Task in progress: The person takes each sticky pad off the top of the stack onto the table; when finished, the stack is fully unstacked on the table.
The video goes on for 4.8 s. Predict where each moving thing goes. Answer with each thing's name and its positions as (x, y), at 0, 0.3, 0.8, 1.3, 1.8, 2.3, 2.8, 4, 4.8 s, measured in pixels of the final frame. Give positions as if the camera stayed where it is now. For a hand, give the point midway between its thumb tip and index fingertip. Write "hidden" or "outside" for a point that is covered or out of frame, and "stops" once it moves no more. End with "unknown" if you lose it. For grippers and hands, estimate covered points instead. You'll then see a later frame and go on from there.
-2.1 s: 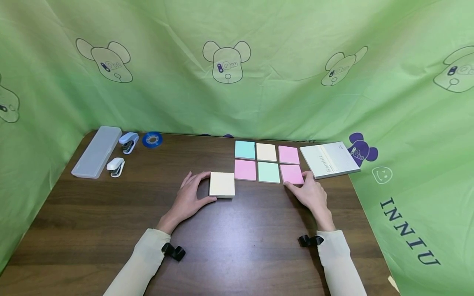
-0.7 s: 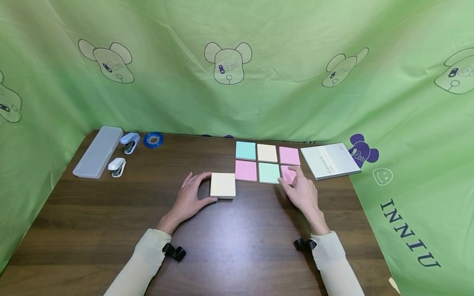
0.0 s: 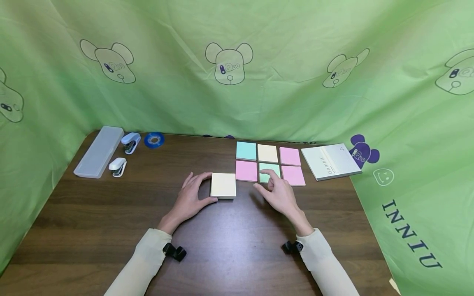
pale yellow sticky pad: (224, 185) (224, 185) (224, 185) (223, 184) (227, 186) (228, 186) (231, 188) (249, 191) (247, 194)
right hand: (261, 179) (250, 184) (237, 186) (233, 186) (236, 188) (236, 189) (240, 192) (258, 196) (257, 198)

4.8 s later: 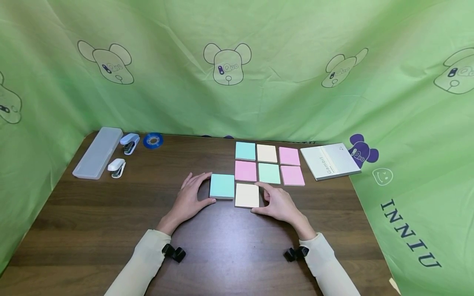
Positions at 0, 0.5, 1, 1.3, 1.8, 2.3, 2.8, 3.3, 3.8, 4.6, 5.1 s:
turquoise sticky pad: (222, 186) (222, 186) (222, 186) (222, 186) (222, 186) (222, 186) (222, 186) (222, 186) (223, 183) (230, 185) (241, 186)
right hand: (256, 198) (256, 197) (256, 199) (256, 199) (255, 198) (248, 193) (237, 189) (232, 187) (232, 187) (239, 189) (250, 191)

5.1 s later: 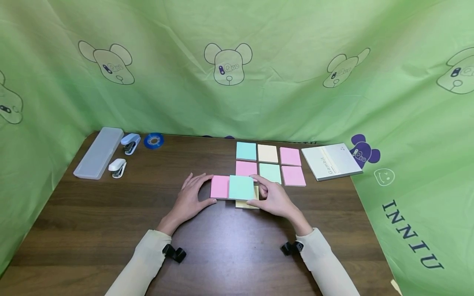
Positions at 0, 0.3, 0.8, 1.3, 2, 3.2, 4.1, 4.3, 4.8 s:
turquoise sticky pad: (241, 187) (249, 189) (259, 191) (266, 194) (273, 197) stops
right hand: (251, 191) (258, 192) (269, 196) (276, 197) (284, 200) (283, 201) (262, 195) (256, 195) (243, 193)

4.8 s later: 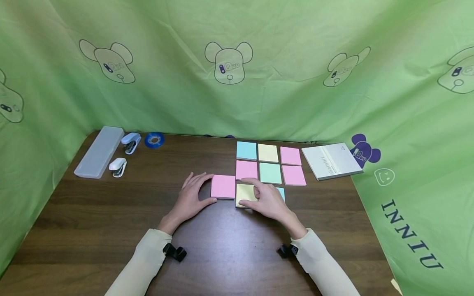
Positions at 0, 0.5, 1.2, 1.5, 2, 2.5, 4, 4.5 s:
pink sticky pad: (223, 186) (223, 186) (223, 186) (223, 186) (226, 182) (227, 170) (223, 159) (222, 159)
right hand: (243, 192) (234, 190) (233, 189) (234, 188) (236, 185) (237, 173) (231, 160) unknown

